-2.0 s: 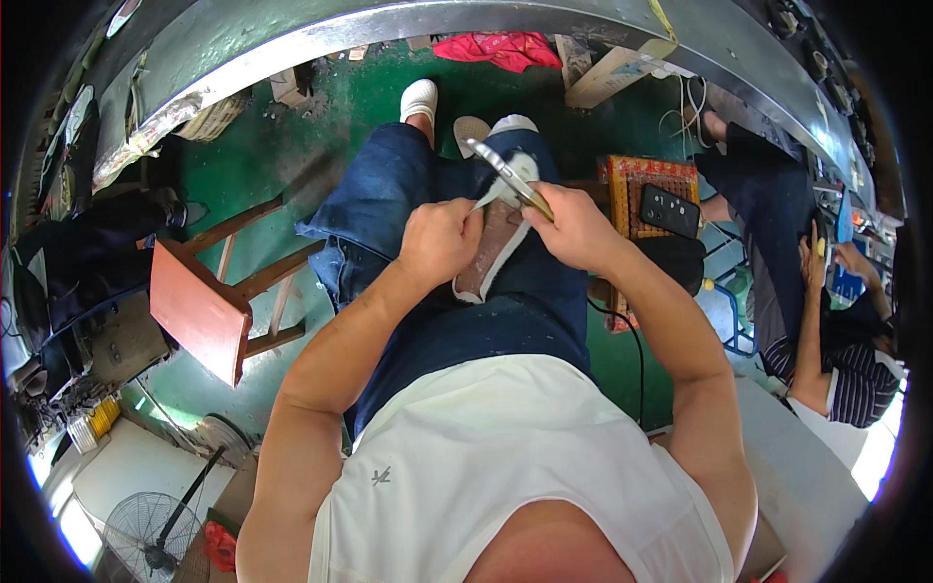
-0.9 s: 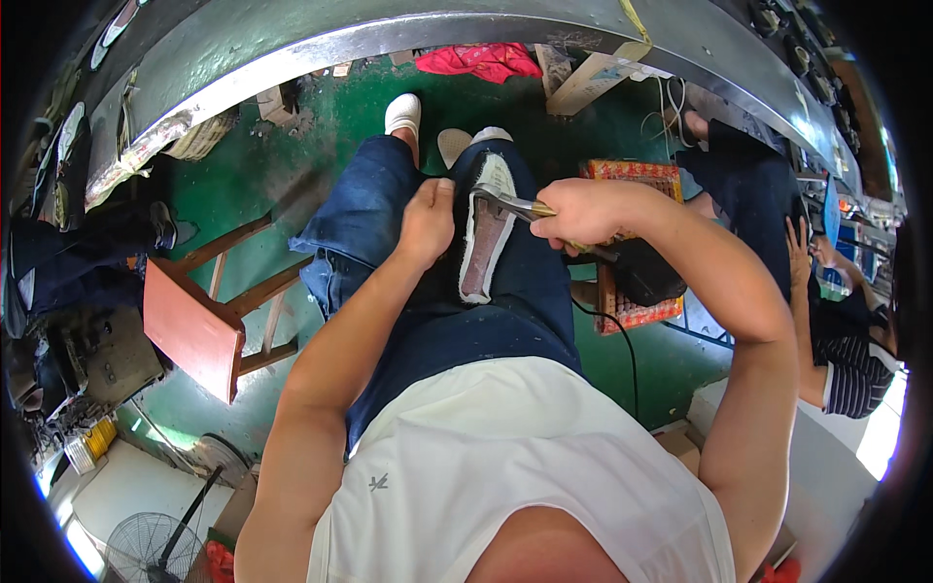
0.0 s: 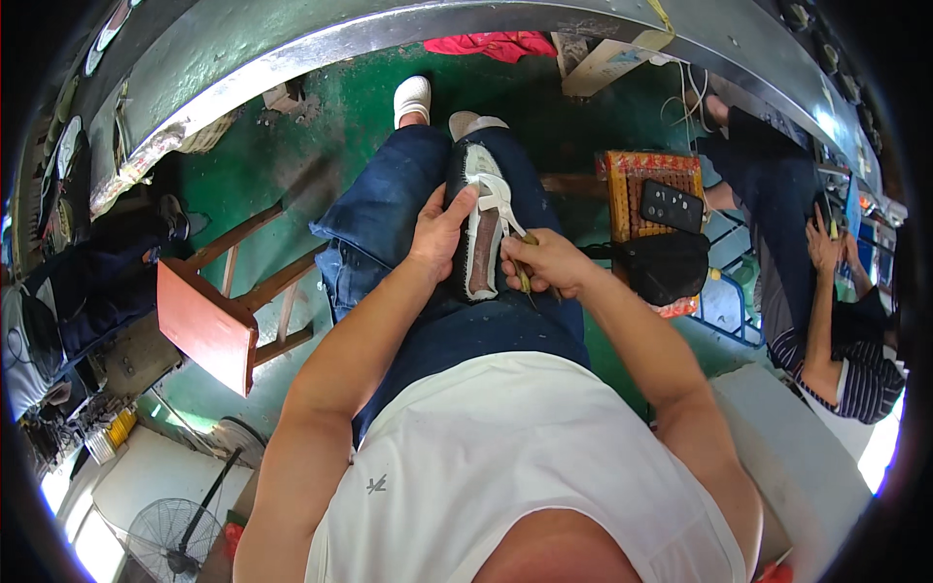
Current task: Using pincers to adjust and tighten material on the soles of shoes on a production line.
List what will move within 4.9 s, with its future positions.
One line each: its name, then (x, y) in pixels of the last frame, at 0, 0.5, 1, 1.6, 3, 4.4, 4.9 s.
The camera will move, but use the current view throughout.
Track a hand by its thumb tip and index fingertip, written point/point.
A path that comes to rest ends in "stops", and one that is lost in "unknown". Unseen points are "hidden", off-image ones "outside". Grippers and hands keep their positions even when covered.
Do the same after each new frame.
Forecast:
metal lasting pincers: (512, 233) (517, 165) (538, 220) (529, 250) (580, 91) outside outside
black loafer on last: (481, 223) (487, 224) (482, 223) (488, 223) (431, 190) outside outside
left hand: (474, 185)/(473, 179) (492, 188)/(477, 187) (491, 192)/(478, 190) (495, 219)/(463, 179) (405, 234)/(420, 162) unknown
right hand: (504, 242)/(509, 264) (528, 179)/(536, 199) (551, 246)/(562, 248) (542, 273)/(560, 269) (592, 124)/(607, 108) (585, 8)/outside (581, 7)/outside

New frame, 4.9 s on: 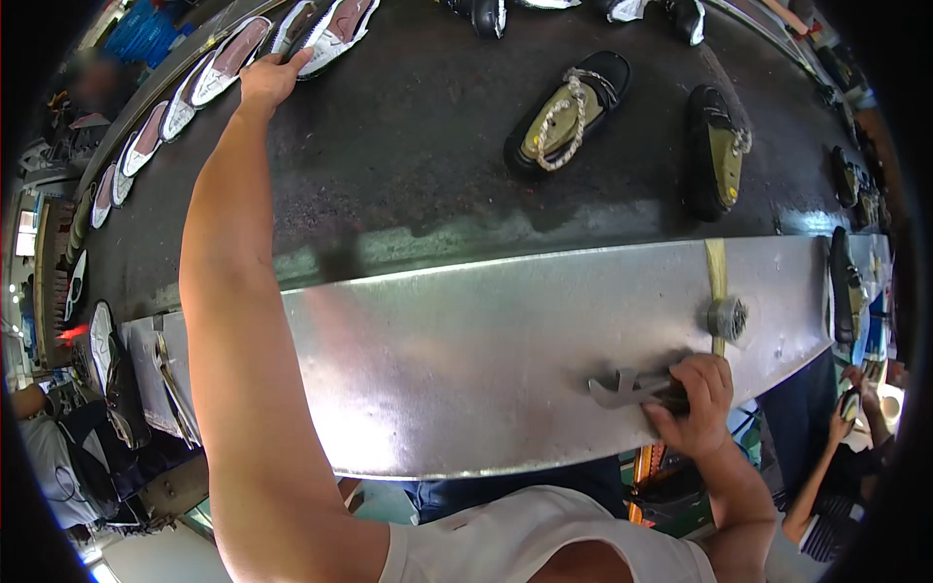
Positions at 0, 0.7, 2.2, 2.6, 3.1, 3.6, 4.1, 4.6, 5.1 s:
metal lasting pincers: (641, 391) (638, 409) (541, 529) (559, 557) hidden hidden hidden (573, 581) (573, 581)
black loafer on last: (294, 29) (222, 391) (511, 503) (511, 524) (540, 534) (535, 532) (536, 545) (533, 533) (526, 538)
black loafer on last: (338, 31) (312, 416) (259, 468) stops
left hand: (307, 53)/(280, 66) (313, 443)/(253, 391) (502, 492)/(491, 449) (513, 525)/(488, 480) (549, 570)/(545, 535) (511, 528)/(539, 525) (517, 513)/(540, 509) (503, 505)/(503, 497) (493, 497)/(492, 500)
right hand: (647, 404)/(674, 372) (639, 378)/(666, 347) (542, 514)/(552, 506) (568, 547)/(570, 534) (557, 497)/(531, 505) (550, 505)/(529, 511) (541, 563)/(548, 534) (543, 551)/(536, 538) (543, 553)/(533, 538)

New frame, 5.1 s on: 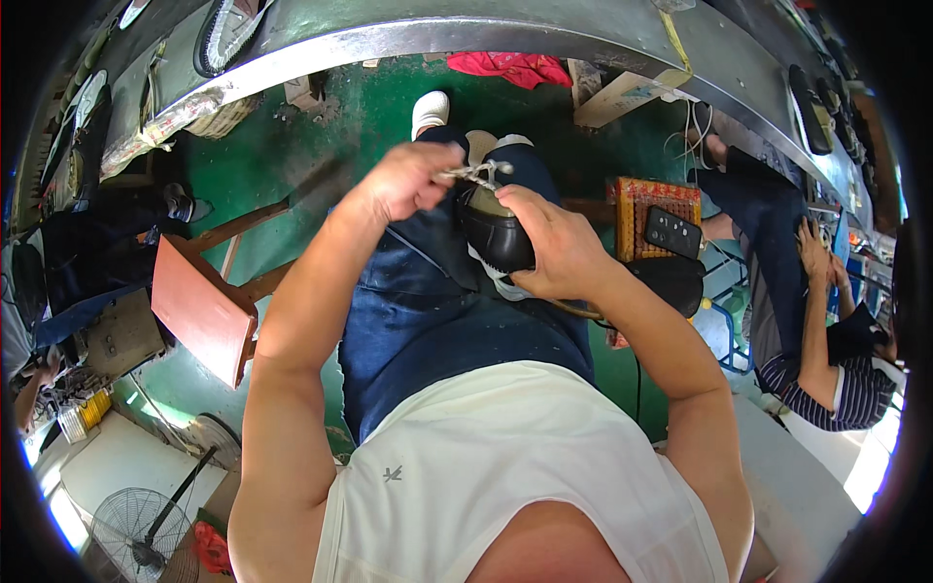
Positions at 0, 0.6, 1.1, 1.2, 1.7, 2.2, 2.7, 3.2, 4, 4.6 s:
metal lasting pincers: (569, 306) (544, 295) (576, 290) (570, 282) (525, 255) (532, 246) (555, 206) (533, 213) (577, 245) (551, 245)
black loafer on last: (496, 226) (502, 222) (505, 228) (506, 227) (503, 230) (500, 222) (509, 225) (504, 227) (487, 235) (519, 234)
left hand: (457, 149)/(455, 165) (481, 203)/(483, 204) (496, 280)/(469, 216) (497, 281)/(465, 218) (467, 226)/(481, 220) (467, 229)/(462, 209) (498, 242)/(507, 205) (493, 260)/(460, 209) (515, 165)/(496, 155) (500, 240)/(491, 244)
right hand: (519, 263)/(507, 198) (568, 334)/(565, 288) (591, 330)/(580, 314) (591, 320)/(581, 308) (561, 274)/(558, 264) (549, 275)/(546, 246) (555, 239)/(568, 247) (539, 239)/(548, 251) (573, 277)/(569, 269) (569, 282)/(572, 281)

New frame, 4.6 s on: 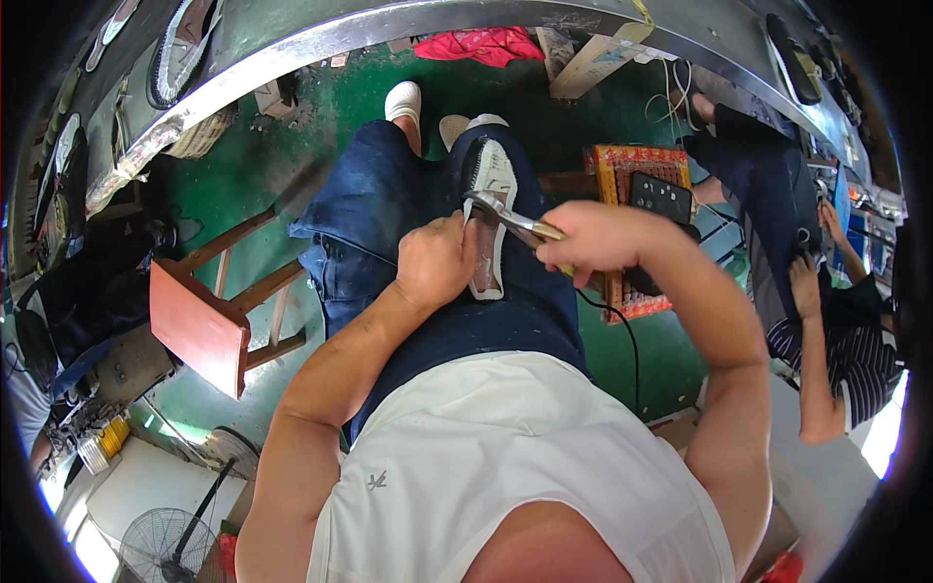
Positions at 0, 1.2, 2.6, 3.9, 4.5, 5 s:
metal lasting pincers: (522, 223) (506, 231) (512, 263) outside stops
black loafer on last: (488, 216) (477, 210) (474, 215) outside outside outside
black loafer on last: (185, 48) (185, 48) (185, 48) hidden (186, 38) (304, 148)
left hand: (468, 225)/(460, 229) (466, 187)/(456, 178) (477, 203)/(465, 190) outside outside (243, 73)/(300, 59)
right hand: (544, 261)/(550, 259) (504, 241)/(502, 257) (525, 274)/(539, 264) outside stops

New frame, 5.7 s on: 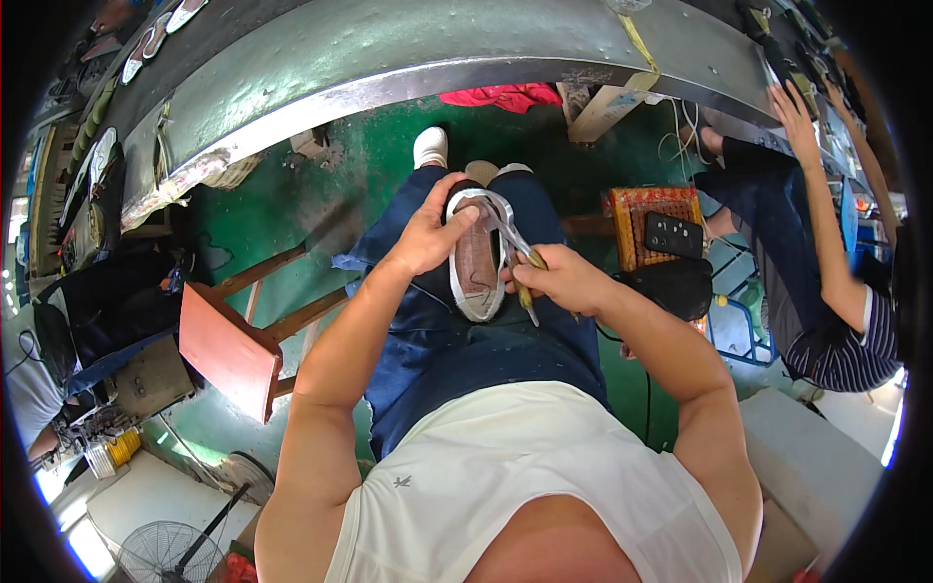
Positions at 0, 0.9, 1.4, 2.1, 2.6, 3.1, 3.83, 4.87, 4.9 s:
metal lasting pincers: (519, 243) (535, 190) (524, 224) (517, 230) (542, 165) (564, 238) (529, 288) (532, 256) (537, 258)
black loafer on last: (477, 252) (487, 269) (500, 298) (504, 289) (508, 249) stops
left hand: (473, 211)/(470, 178) (483, 285)/(464, 214) (494, 329)/(476, 251) (472, 228)/(478, 227) (508, 267)/(486, 233) (497, 275)/(489, 254) (507, 307)/(487, 258) (476, 253)/(475, 233) (483, 256)/(480, 232)
right hand: (513, 269)/(511, 279) (519, 235)/(518, 218) (507, 267)/(507, 248) (518, 316)/(512, 243) (513, 208)/(520, 198) (553, 274)/(556, 262) (555, 311)/(556, 299) (549, 283)/(554, 263) (553, 283)/(559, 266)

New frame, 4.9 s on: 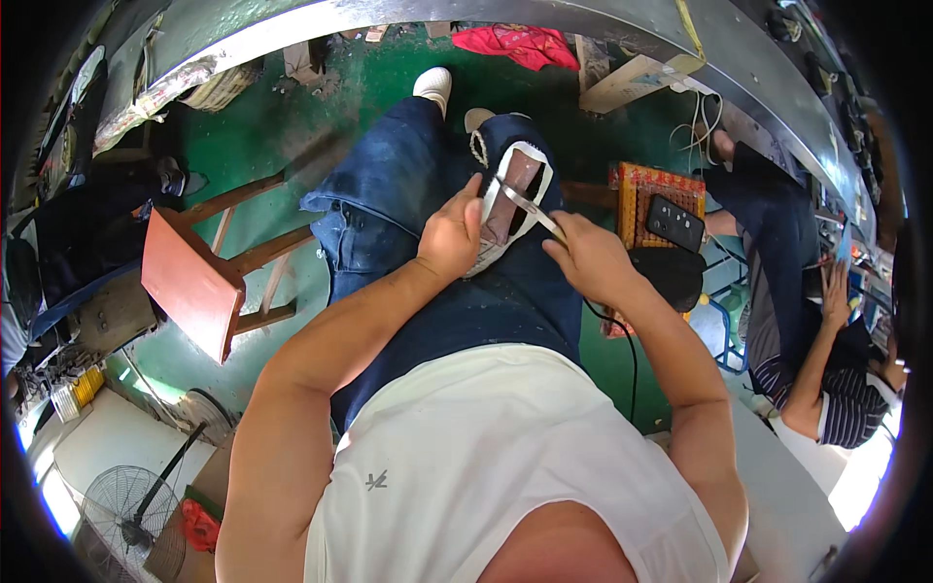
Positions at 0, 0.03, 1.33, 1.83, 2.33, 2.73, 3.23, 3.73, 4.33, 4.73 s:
metal lasting pincers: (534, 211) (538, 214) (544, 220) (580, 230) (543, 231) (553, 217) (523, 222) (568, 215) (563, 214) (537, 256)
black loafer on last: (507, 206) (508, 205) (508, 200) (484, 201) (498, 212) (506, 213) (491, 206) (500, 210) stops
left hand: (473, 198)/(473, 178) (479, 203)/(479, 177) (480, 260)/(463, 197) (517, 134)/(495, 119) (487, 196)/(473, 202) (496, 191)/(482, 199) (488, 175)/(478, 164) (507, 178)/(493, 172) (514, 190)/(488, 176) (518, 194)/(495, 173)
right hand: (548, 243)/(556, 223) (552, 244)/(559, 227) (549, 253)/(550, 259) (573, 256)/(564, 255) (552, 268)/(547, 267) (563, 247)/(572, 256) (520, 246)/(530, 254) (564, 236)/(559, 249) (562, 244)/(573, 254) (554, 275)/(563, 266)

